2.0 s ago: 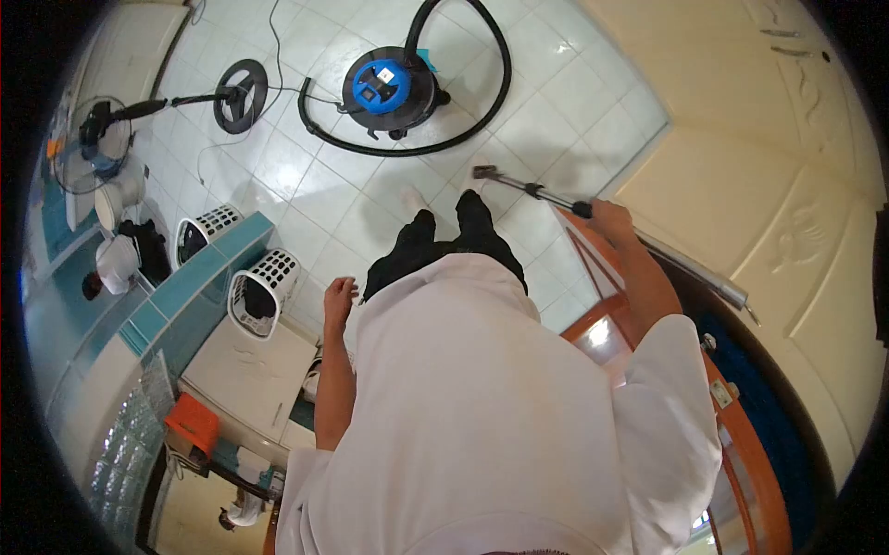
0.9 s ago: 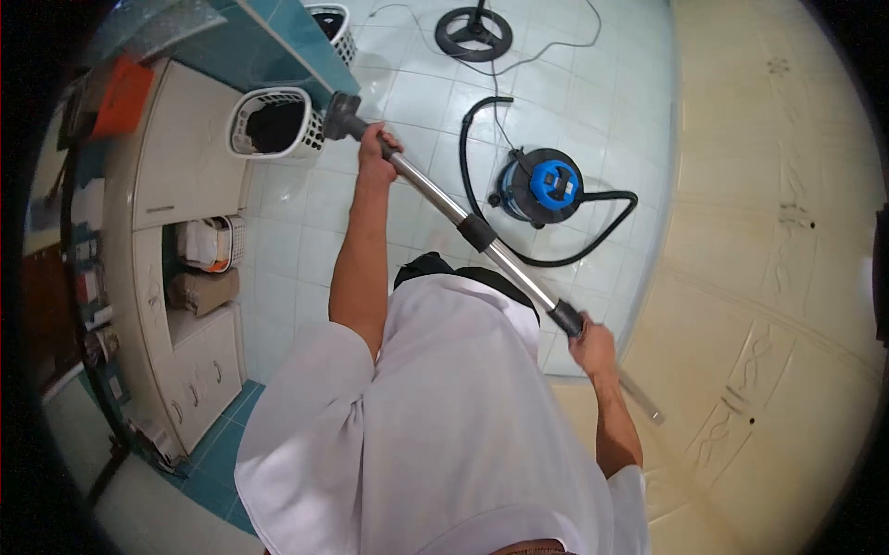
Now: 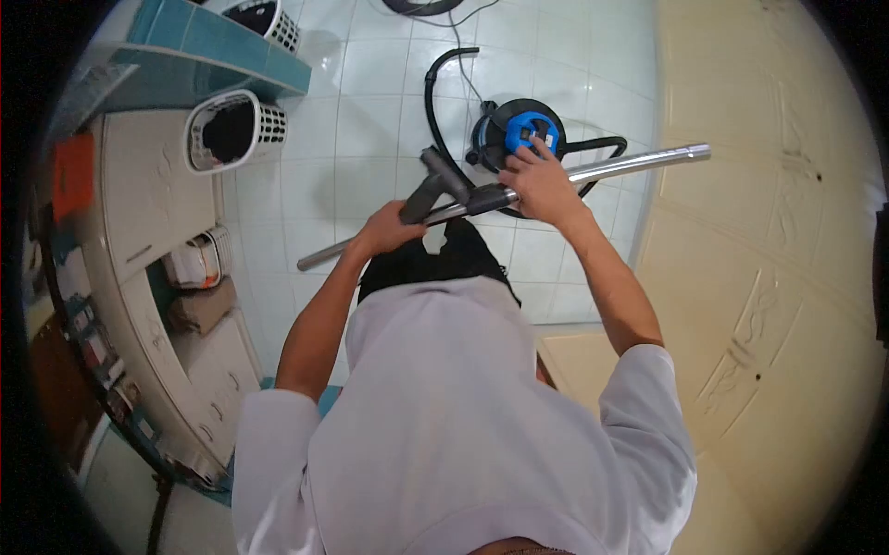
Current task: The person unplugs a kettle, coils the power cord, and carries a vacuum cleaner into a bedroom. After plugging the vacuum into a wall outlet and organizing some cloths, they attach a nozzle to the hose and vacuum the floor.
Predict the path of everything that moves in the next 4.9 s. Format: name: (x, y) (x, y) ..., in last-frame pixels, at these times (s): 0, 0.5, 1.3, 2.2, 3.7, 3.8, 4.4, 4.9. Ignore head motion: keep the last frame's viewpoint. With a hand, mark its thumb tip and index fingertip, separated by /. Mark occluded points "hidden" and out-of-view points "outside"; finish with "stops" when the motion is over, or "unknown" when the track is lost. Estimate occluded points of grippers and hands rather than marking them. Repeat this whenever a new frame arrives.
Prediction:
metal vacuum extension wand: (507, 194) (373, 190) (360, 237) (387, 269) (392, 152) stops
black vacuum brush nozzle: (436, 182) (353, 237) (347, 279) (393, 314) (388, 164) (390, 165) (380, 161) (382, 167)
black flexible vacuum hose: (447, 155) (447, 155) (495, 151) (531, 184) (455, 193) (457, 199) (492, 232) (492, 232)
left hand: (425, 231)/(416, 216) (369, 261)/(365, 264) (365, 304)/(361, 304) (421, 334)/(415, 336) (391, 184)/(382, 176) (390, 185)/(381, 176) (387, 173)/(375, 177) (391, 231)/(385, 233)
right hand: (515, 186)/(507, 172) (454, 121)/(455, 116) (472, 142)/(477, 136) (527, 133)/(527, 135) (434, 166)/(445, 163) (434, 169)/(443, 166) (479, 214)/(481, 216) (516, 317)/(515, 319)

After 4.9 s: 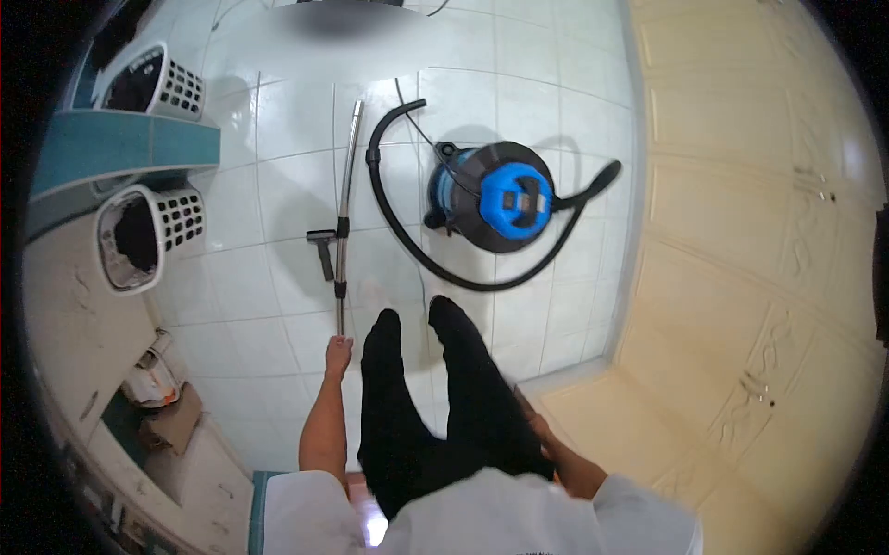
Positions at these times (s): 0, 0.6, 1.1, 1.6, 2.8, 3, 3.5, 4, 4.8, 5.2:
left hand: (352, 335)/(345, 335) (393, 373)/(391, 371) (558, 357)/(549, 356) (600, 185)/(587, 197) outside/(640, 8) outside outside unknown
right hand: (520, 410)/(518, 409) (594, 372)/(588, 374) (681, 271)/(677, 271) (712, 199)/(708, 201) outside outside outside outside unknown

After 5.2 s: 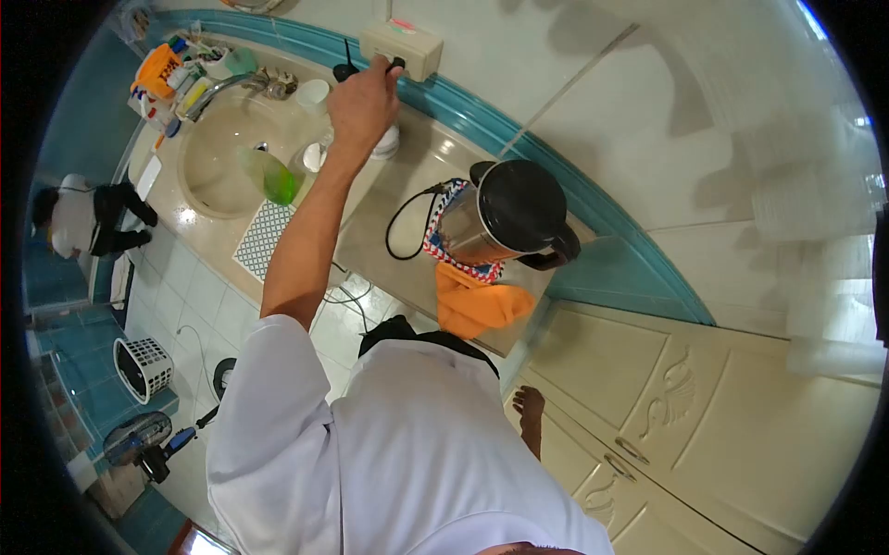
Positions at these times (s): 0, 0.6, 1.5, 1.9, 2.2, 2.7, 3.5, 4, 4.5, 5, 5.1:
black power cord: (347, 298) (319, 327) (363, 524) outside outside outside outside outside (200, 508) (245, 484) (272, 477)
left hand: (400, 66)/(386, 69) (270, 302)/(277, 303) (335, 543)/(326, 540) (315, 545)/(311, 542) (355, 543)/(355, 540) outside outside (123, 517)/(126, 516) (202, 508)/(202, 507) (211, 465)/(211, 461) (212, 449)/(213, 447)
right hand: (525, 384)/(520, 383) (574, 349)/(563, 354) (286, 505)/(288, 505) outside outside outside (174, 549)/(182, 549) outside (179, 495)/(186, 494) (238, 483)/(239, 485) (264, 491)/(264, 494)

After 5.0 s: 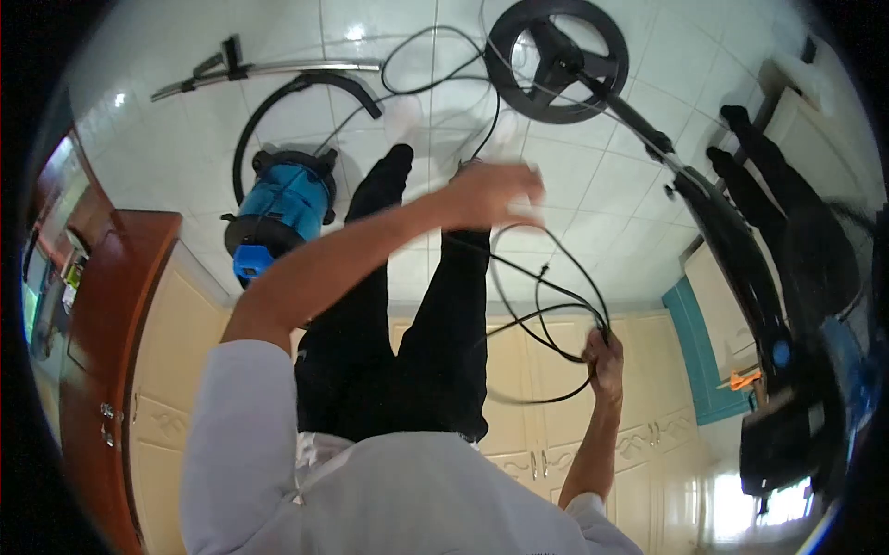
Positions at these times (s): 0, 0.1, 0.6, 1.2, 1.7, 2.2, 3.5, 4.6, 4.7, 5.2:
black power cord: (549, 305) (586, 316) (549, 143) (509, 137) (522, 291) (534, 368) (525, 487) (479, 467) (502, 502) (503, 489)
left hand: (530, 212)/(524, 192) (474, 111)/(472, 105) (421, 109)/(416, 86) (442, 168)/(429, 172) (324, 284)/(318, 299) (541, 350)/(534, 350) (442, 459)/(442, 444) (341, 527)/(329, 514) (347, 513)/(336, 499) (532, 483)/(524, 466)
right hand: (592, 332)/(593, 340) (610, 363)/(609, 369) (622, 340)/(618, 343) (494, 170)/(508, 158) (616, 252)/(598, 253) (503, 409)/(507, 405) (660, 491)/(653, 488) (695, 341)/(693, 345) (709, 437)/(715, 437) (550, 497)/(543, 494)

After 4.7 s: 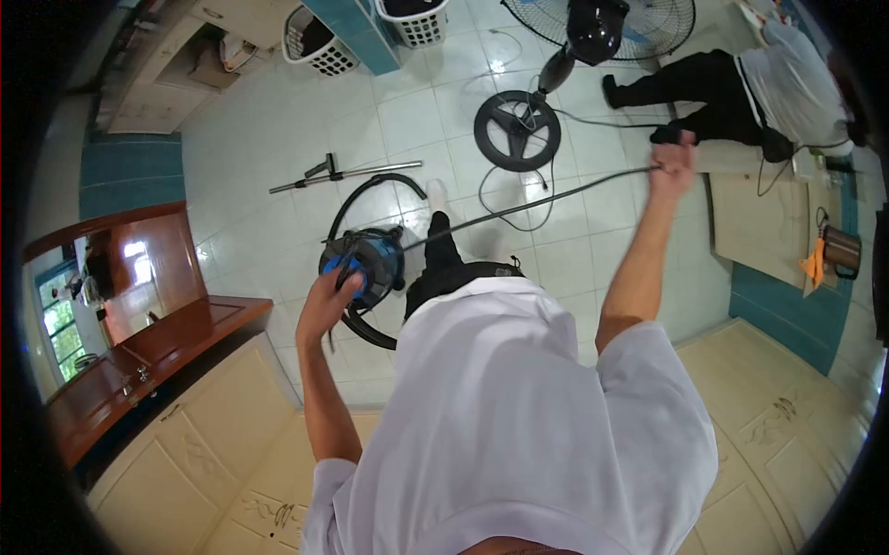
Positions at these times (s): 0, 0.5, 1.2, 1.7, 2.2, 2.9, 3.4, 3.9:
black power cord: (507, 211) (507, 211) (378, 223) (465, 186) (371, 215) (495, 223) (440, 210) (290, 298)
left hand: (361, 271)/(355, 283) (525, 190)/(525, 206) (350, 240)/(348, 261) (466, 200)/(475, 213) (330, 250)/(337, 272) (503, 212)/(509, 224) (429, 243)/(419, 249) (254, 309)/(267, 318)
right hand: (688, 147)/(682, 135) (559, 208)/(553, 214) (696, 159)/(690, 153) (522, 210)/(508, 217) (642, 159)/(626, 154) (547, 188)/(539, 195) (660, 181)/(649, 171) (681, 205)/(674, 204)

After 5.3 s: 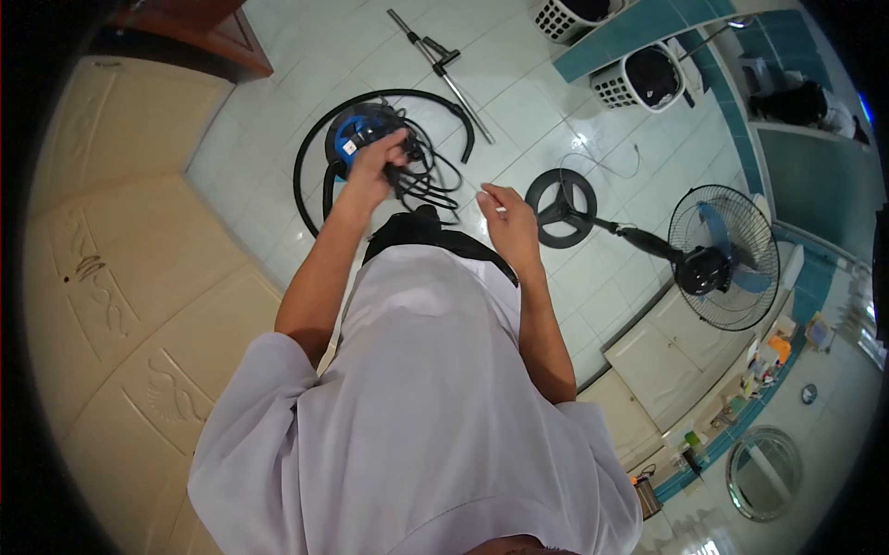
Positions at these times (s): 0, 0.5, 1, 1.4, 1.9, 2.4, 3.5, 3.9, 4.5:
blue and black canister vacuum cleaner: (364, 139) (364, 139) (364, 139) (364, 139) (366, 149) stops
metal vacuum extension wand: (442, 74) (442, 74) (442, 74) (442, 74) (442, 70) (439, 69) (407, 106) (392, 119) (392, 98)
black vacuum brush nozzle: (443, 53) (443, 53) (443, 53) (443, 53) (451, 58) (450, 68) (424, 96) (420, 99) (417, 82)
black flexible vacuum hose: (301, 160) (301, 160) (301, 160) (301, 160) (301, 160) (301, 160) (308, 123) (310, 104) (318, 91)
black power cord: (420, 173) (280, 101) (329, 145) (336, 132) (326, 147) (328, 160) (334, 147) stops
left hand: (404, 127)/(398, 136) (290, 98)/(291, 108) (317, 138)/(319, 143) (338, 131)/(339, 137) (332, 145)/(330, 151) (351, 156)/(348, 160) (352, 140)/(348, 146) stops
right hand: (482, 194)/(487, 186) (551, 224)/(547, 231) (559, 100)/(560, 108) (471, 4)/(475, 10) (420, 49)/(434, 40) (418, 60)/(425, 53) (389, 97)/(391, 100) (391, 98)/(393, 105) (388, 80)/(386, 89)

